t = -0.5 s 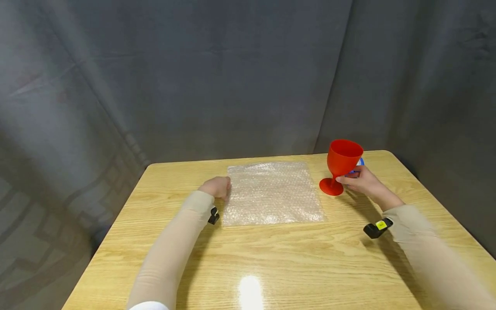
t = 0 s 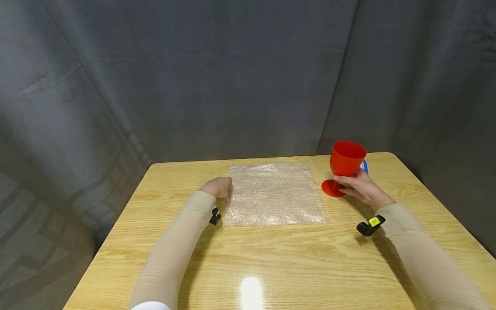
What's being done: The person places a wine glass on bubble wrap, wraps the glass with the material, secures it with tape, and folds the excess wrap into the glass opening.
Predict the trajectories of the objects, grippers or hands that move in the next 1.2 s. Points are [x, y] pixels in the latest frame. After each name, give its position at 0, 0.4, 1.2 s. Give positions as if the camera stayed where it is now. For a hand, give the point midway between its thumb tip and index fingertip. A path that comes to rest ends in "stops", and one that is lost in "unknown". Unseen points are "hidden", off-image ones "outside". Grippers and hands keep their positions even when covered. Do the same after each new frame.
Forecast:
red plastic wine glass: [343, 167] [343, 168] [351, 158]
right hand: [343, 174] [343, 172] [352, 161]

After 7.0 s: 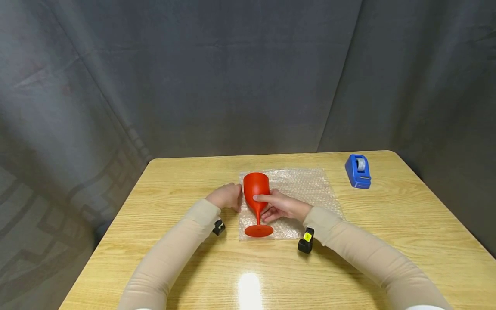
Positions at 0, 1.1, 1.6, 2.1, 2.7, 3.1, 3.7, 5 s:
left hand: [242, 206] [258, 195] [258, 193] [263, 191] [266, 184] [268, 185] [255, 187] [259, 189]
right hand: [261, 200] [262, 201] [271, 183] [264, 186] [275, 185] stops

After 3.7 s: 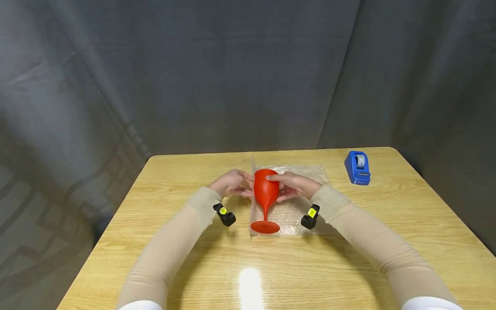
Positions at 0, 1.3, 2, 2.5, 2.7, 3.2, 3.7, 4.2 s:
left hand: [254, 184] [258, 186] [264, 186] [267, 187] [268, 188] [264, 189] [267, 189] [265, 185]

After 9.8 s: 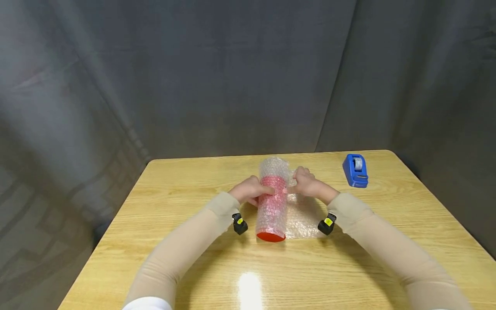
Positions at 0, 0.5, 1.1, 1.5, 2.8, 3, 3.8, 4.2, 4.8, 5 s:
clear bubble wrap sheet: [278, 202] [278, 202] [278, 201] [277, 201] [273, 203] [272, 203] [273, 203] [274, 202] [270, 203] [267, 202]
left hand: [274, 193] [273, 193] [274, 193] [270, 191] [267, 194] [268, 194] [270, 194] [267, 189] [263, 193] [260, 193]
right hand: [291, 189] [289, 189] [286, 185] [287, 186] [284, 191] [284, 191] [281, 192] [280, 191] [276, 191] [273, 190]

